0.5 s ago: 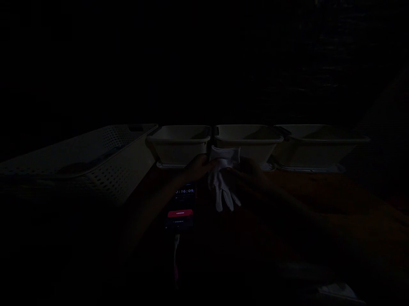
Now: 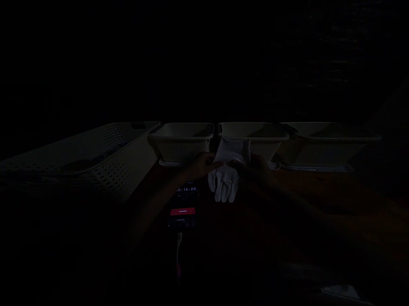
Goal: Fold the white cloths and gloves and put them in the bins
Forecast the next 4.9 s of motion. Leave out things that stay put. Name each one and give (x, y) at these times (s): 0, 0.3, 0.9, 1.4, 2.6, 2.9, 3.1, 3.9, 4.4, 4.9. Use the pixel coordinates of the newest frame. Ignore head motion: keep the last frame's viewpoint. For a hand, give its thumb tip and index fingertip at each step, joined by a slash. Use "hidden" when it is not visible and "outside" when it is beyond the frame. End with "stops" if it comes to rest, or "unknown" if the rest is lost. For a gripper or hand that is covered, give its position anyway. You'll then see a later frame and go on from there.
white gloves: (228, 168) (229, 166) (232, 158) (233, 156) (237, 155) stops
left hand: (224, 164)/(221, 166) (224, 162)/(221, 167) (223, 166)/(221, 168) (222, 161)/(218, 168) (222, 166)/(221, 167) (224, 171)/(224, 170) (223, 169)/(221, 171) (224, 174)/(223, 170) stops
right hand: (233, 164)/(234, 163) (236, 160)/(237, 162) (239, 158)/(238, 159) unknown

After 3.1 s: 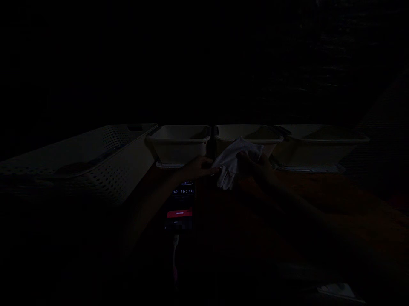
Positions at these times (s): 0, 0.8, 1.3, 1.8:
right hand: (242, 155)/(240, 156) (241, 155)/(240, 159) (243, 153)/(241, 154) (232, 165)/(235, 153)

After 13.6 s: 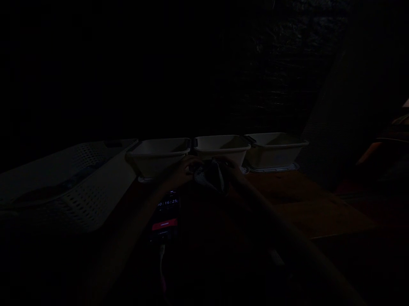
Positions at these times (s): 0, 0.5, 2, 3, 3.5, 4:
grey-blue textured cloth: (210, 176) (206, 175) (219, 165) (218, 174) (224, 204) (221, 209)
left hand: (197, 175)/(203, 166) (196, 170)/(198, 168) (200, 175)/(196, 172) (183, 150)/(186, 146) (193, 170)/(196, 169) (199, 182)/(203, 179)
right hand: (217, 163)/(214, 160) (213, 164)/(214, 163) (234, 148)/(230, 149) unknown

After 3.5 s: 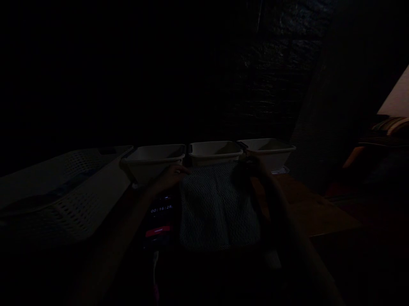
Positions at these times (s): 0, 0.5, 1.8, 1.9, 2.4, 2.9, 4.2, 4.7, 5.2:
grey-blue textured cloth: (219, 208) (216, 213) (224, 225) (224, 225) (222, 224) (219, 220) (216, 214) (215, 210) (216, 215)
left hand: (188, 175)/(191, 174) (194, 187)/(198, 184) (198, 215)/(206, 191) (197, 216)/(206, 191) (197, 216)/(203, 190) (202, 210)/(208, 186) (219, 200)/(210, 187) (219, 200)/(209, 187) (220, 205)/(210, 190)

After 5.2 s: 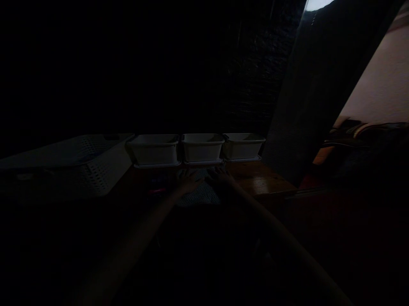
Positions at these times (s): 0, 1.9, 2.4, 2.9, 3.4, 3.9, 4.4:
left hand: (204, 178)/(198, 170) (206, 175)/(202, 169) (207, 179)/(202, 171) (205, 178)/(202, 172) (208, 185)/(207, 177) (208, 186)/(207, 177) (206, 183)/(205, 175)

